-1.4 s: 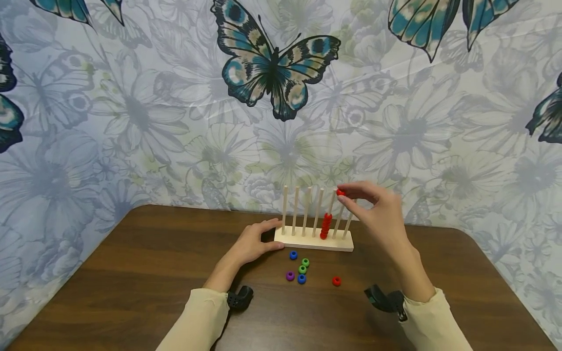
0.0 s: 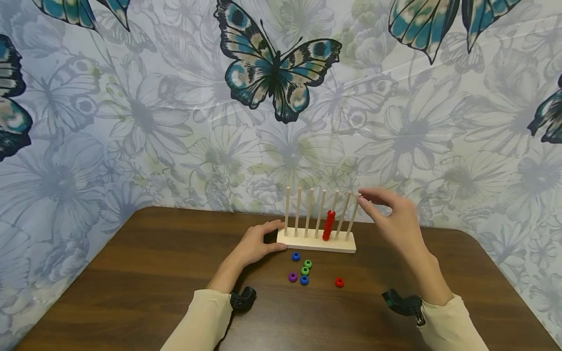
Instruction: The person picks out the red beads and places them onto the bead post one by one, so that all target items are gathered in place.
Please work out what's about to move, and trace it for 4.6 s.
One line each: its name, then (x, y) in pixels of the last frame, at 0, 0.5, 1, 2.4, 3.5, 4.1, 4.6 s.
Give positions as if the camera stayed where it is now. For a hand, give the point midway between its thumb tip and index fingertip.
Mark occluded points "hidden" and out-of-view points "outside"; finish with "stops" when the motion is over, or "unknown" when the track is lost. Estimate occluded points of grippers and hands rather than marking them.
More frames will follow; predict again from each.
red bead: (340, 283) (340, 283) (340, 283) (340, 278) (346, 198) (337, 190) (332, 209)
right hand: (352, 196) (373, 222) (368, 236) (328, 279) (336, 198) (328, 189) (333, 189)

